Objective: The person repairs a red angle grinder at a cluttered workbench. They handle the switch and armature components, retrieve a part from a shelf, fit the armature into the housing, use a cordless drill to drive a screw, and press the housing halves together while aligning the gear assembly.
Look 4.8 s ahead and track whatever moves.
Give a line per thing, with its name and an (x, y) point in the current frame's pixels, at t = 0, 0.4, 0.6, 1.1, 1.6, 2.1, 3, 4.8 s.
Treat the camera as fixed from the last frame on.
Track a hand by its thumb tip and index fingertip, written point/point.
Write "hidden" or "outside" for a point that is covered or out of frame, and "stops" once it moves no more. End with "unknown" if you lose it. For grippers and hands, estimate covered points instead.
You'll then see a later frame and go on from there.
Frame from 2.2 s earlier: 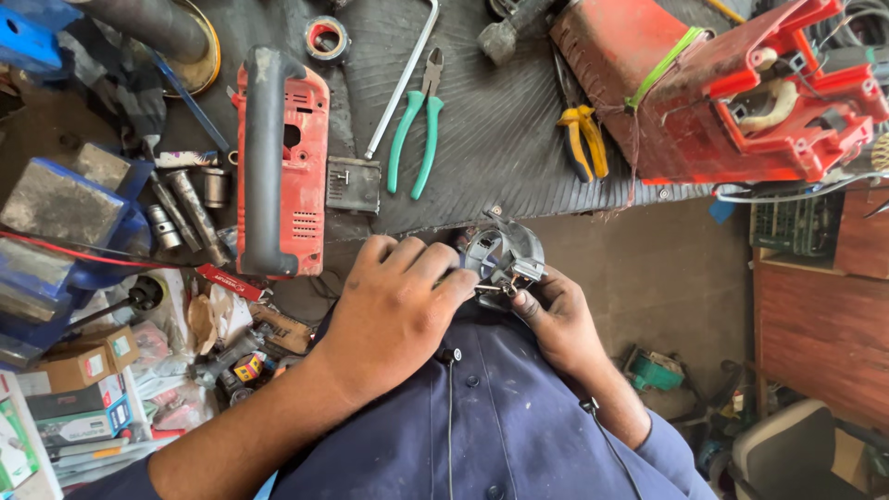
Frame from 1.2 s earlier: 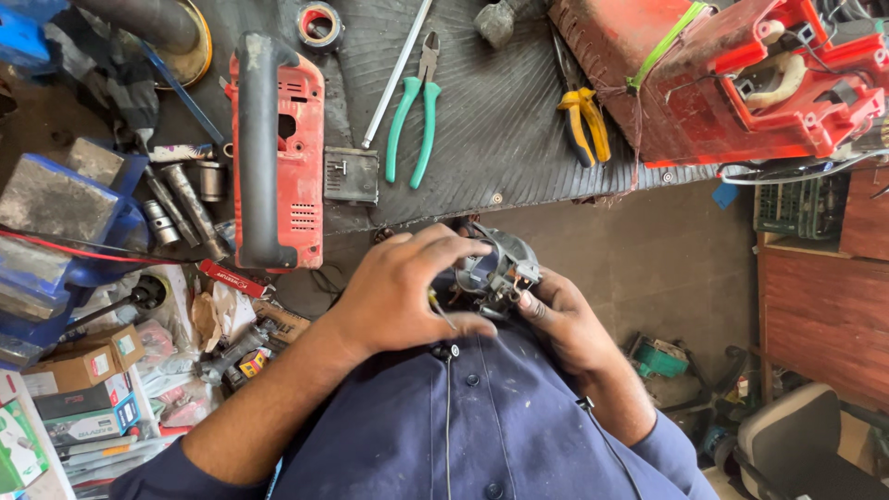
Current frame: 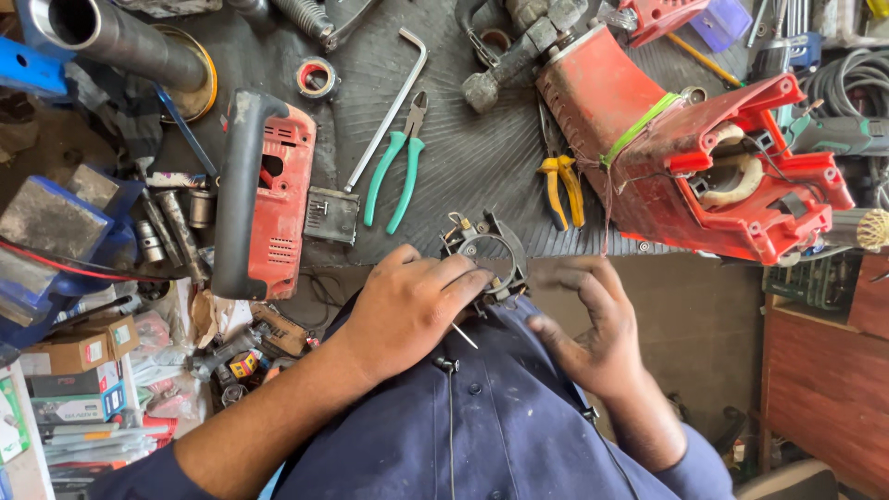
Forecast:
black brush holder ring: (486, 257) (490, 278) (490, 286) (496, 293) (484, 200) (462, 182) stops
small yellow screwdriver: (461, 333) (469, 360) (467, 366) (467, 355) (404, 158) (413, 174) stops
left hand: (464, 297)/(485, 277) (472, 329)/(489, 307) (472, 333)/(492, 311) (469, 325)/(490, 314) (416, 204)/(399, 149) (428, 236)/(432, 206) (465, 361)/(468, 334) outside
right hand: (525, 315)/(545, 277) (531, 336)/(511, 298) (533, 334)/(509, 305) (527, 348)/(515, 318) (495, 243)/(491, 212) (505, 253)/(525, 215) (456, 308)/(436, 292) (253, 418)/(250, 393)

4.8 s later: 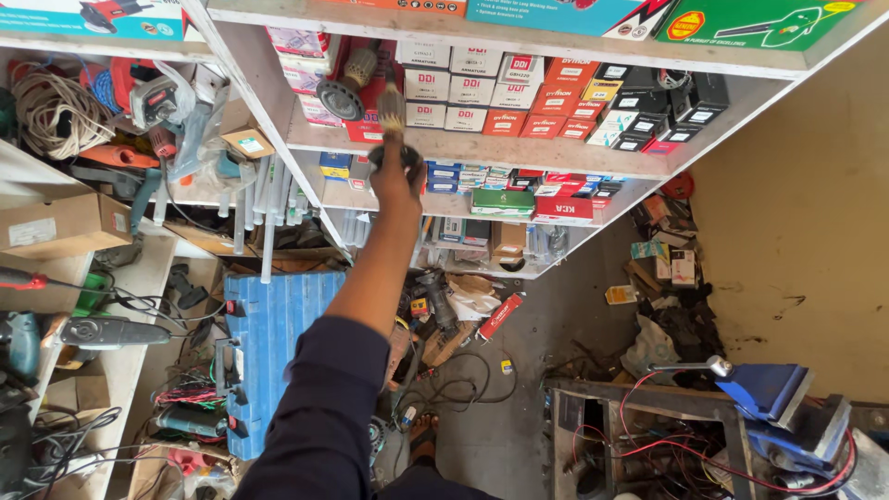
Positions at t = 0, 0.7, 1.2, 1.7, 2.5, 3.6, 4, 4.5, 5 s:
motor armature with black fan: (393, 128) outside outside outside outside outside outside outside outside
left hand: (388, 101)/(397, 123) outside outside outside outside outside outside outside outside
right hand: (535, 483)/(546, 470) outside outside outside outside outside outside outside outside

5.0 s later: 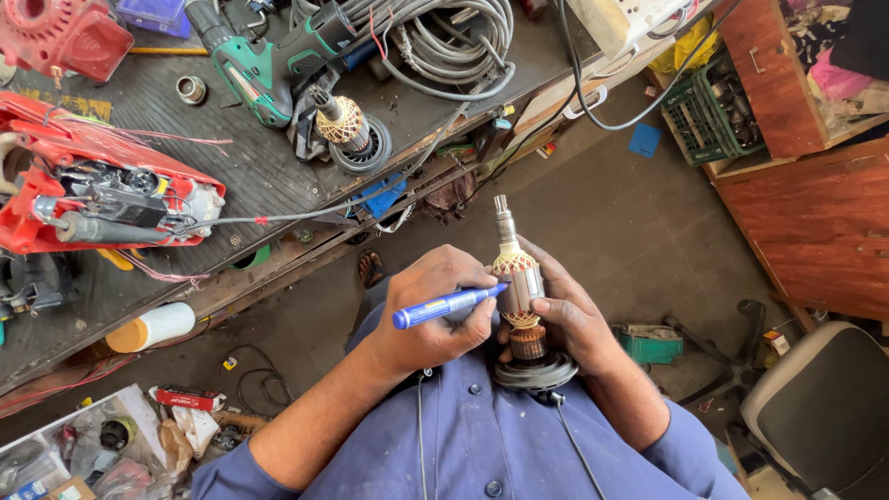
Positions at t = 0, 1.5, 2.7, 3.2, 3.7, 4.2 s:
motor armature with black fan: (520, 290) (552, 224) (513, 180) (512, 191) (556, 219) (410, 236)
blue marker pen: (449, 306) (462, 181) (466, 177) (479, 175) (491, 173) hidden
left hand: (489, 298)/(488, 280) (490, 169)/(479, 144) (472, 174)/(471, 152) (492, 177)/(512, 115) (531, 178)/(514, 153) (400, 304)/(362, 222)
right hand: (540, 306)/(515, 241) (523, 193)/(534, 176) (486, 159)/(488, 108) (472, 178)/(468, 124) (557, 198)/(549, 177) (438, 240)/(419, 187)

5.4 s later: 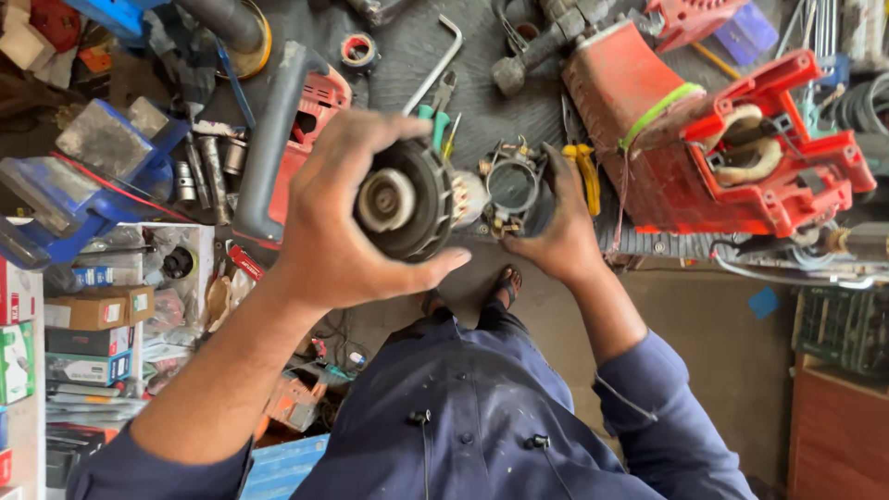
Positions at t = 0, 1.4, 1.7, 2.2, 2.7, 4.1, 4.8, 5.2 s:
black brush holder ring: (511, 187) (570, 383) (638, 419) outside hidden (747, 140) (752, 152) (753, 151)
motor armature with black fan: (428, 200) (554, 406) (628, 420) outside (851, 99) (831, 123) (837, 129) (836, 130)
red power tool motor housing: (702, 146) (702, 146) (702, 146) (702, 146) (702, 146) (691, 124) stops
left hand: (453, 248)/(408, 144) (459, 405)/(671, 411) (544, 405)/(742, 465) outside (774, 174)/outside (678, 142)/(709, 77) (705, 154)/(728, 82) (699, 146)/(727, 77)
right hand: (499, 235)/(548, 140) (583, 418)/(551, 278) (628, 422)/(608, 231) outside (779, 132)/(804, 77) (762, 197)/(818, 38) (783, 205)/(794, 72) (781, 215)/(817, 53)

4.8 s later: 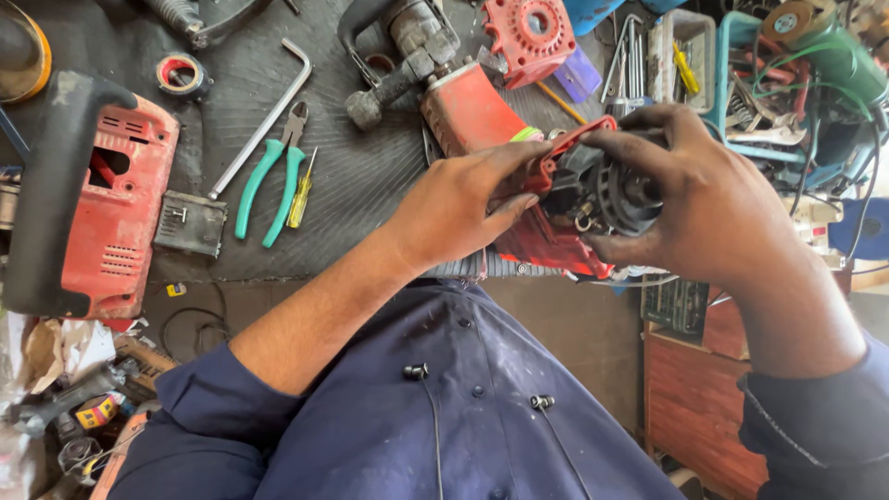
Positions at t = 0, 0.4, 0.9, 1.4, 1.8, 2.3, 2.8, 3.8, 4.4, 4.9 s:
black brush holder ring: (571, 197) (571, 195) (577, 197) (582, 198) (569, 192) (567, 199) (522, 233) (547, 214) (554, 220) (552, 223)
motor armature with black fan: (624, 189) (623, 188) (657, 185) (614, 201) (612, 196) (599, 188) (585, 194) (594, 192) (606, 196) (608, 195)
red power tool motor housing: (525, 174) (522, 173) (509, 127) (561, 155) (586, 141) (591, 136) (546, 157) (526, 173) stops
left hand: (532, 203)/(543, 141) (527, 197)/(542, 137) (655, 265)/(687, 88) (604, 261)/(623, 133) (601, 247)/(617, 127) (586, 258)/(577, 126) (528, 206)/(498, 130) (540, 209)/(536, 129) (541, 235)/(535, 138) (536, 233)/(543, 139)
right hand: (593, 249)/(591, 137) (594, 256)/(605, 124) (677, 187)/(643, 146) (618, 233)/(594, 205) (619, 246)/(586, 203) (619, 244)/(603, 188) (635, 195)/(599, 125) (628, 183)/(602, 156) (647, 215)/(638, 173) (644, 212)/(628, 170)

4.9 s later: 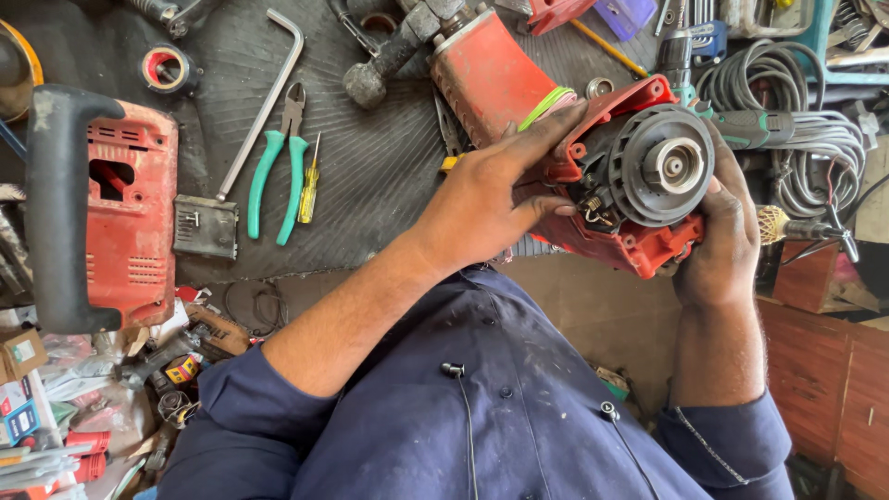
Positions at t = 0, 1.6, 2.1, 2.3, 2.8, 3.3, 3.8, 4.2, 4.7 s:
black brush holder ring: (593, 194) (595, 198) (598, 201) (597, 204) (588, 215) (532, 244) (511, 248) (510, 255) (523, 257)
motor armature with black fan: (663, 165) (660, 169) (660, 171) (658, 170) (655, 177) (498, 274) (484, 294) (485, 300) (485, 284)
red power tool motor housing: (563, 142) (591, 220) (582, 221) (585, 224) (601, 200) (564, 166) (546, 156) (541, 149) (543, 148)
right hand: (711, 179)/(692, 122) (584, 224)/(784, 210) (587, 223)/(763, 206) (579, 225)/(764, 212) (576, 226)/(758, 225) (501, 335)/(597, 247) (509, 356)/(527, 267) (519, 318)/(518, 276) (585, 262)/(569, 157)

